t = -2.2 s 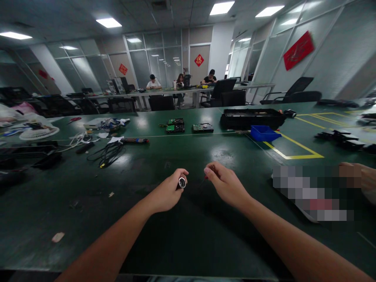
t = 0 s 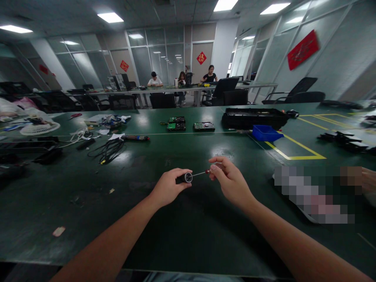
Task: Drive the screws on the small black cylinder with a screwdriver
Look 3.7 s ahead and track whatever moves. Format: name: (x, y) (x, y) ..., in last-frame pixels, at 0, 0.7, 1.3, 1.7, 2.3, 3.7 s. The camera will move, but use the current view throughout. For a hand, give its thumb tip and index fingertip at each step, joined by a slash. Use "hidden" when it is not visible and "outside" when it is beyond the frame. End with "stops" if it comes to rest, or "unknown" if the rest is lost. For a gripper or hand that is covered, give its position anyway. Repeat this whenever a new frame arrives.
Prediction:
small black cylinder with silver rim: (185, 178) (186, 178) (185, 178) (185, 178) (186, 178) (176, 167)
left hand: (190, 185)/(193, 173) (191, 185)/(194, 172) (190, 185)/(193, 173) (190, 185)/(193, 173) (190, 184)/(194, 172) (187, 166)/(183, 169)
right hand: (211, 165)/(208, 163) (215, 160)/(211, 164) (211, 168)/(207, 169) (210, 165)/(208, 163) (217, 157)/(214, 162) (210, 166)/(208, 169)

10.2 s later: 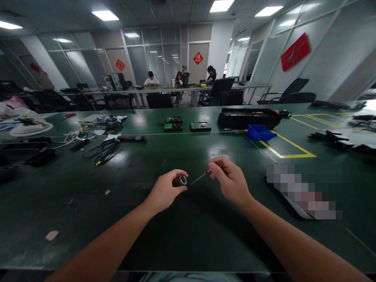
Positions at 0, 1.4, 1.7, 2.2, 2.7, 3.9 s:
right hand: (210, 164)/(208, 167) (205, 166)/(204, 168) (210, 159)/(206, 163) (209, 161)/(207, 165) (203, 167)/(212, 176) (210, 157)/(208, 165)

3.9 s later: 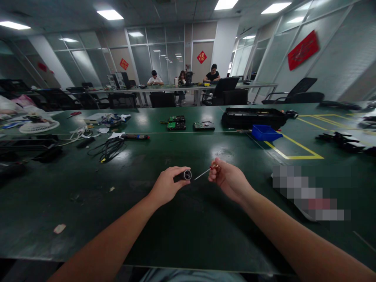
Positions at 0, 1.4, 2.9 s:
small black cylinder with silver rim: (184, 175) (184, 176) (170, 165)
left hand: (188, 182)/(191, 169) (188, 183)/(190, 171) (177, 163)/(178, 166)
right hand: (214, 157)/(213, 164) (211, 164)/(209, 168) (210, 164)/(209, 168)

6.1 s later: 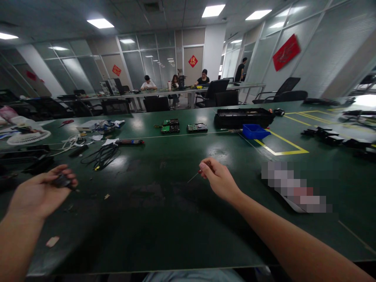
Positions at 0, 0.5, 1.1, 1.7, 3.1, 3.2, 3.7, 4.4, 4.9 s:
small black cylinder with silver rim: (62, 181) (181, 173) (188, 181) (185, 179) stops
small screwdriver with red and gold handle: (200, 172) (204, 174) (206, 169) (203, 168) (205, 166) (205, 165) (203, 170) stops
left hand: (63, 175)/(68, 167) (187, 181)/(189, 166) (192, 188)/(194, 175) (190, 186)/(192, 174) stops
right hand: (201, 164)/(200, 169) (205, 164)/(203, 170) (209, 160)/(206, 164) (206, 162)/(205, 163) (210, 155)/(206, 161) (211, 154)/(207, 160) (203, 164)/(207, 169) (206, 163)/(204, 158) (203, 165)/(202, 156)

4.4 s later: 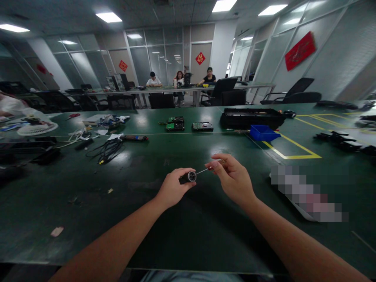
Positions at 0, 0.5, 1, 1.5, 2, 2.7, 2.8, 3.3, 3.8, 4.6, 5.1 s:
right hand: (212, 163)/(210, 158) (209, 165)/(209, 155) (209, 165)/(208, 155) (212, 163)/(214, 148) (210, 164)/(207, 153) (210, 165)/(210, 149) (209, 165)/(207, 158) (211, 160)/(212, 162) stops

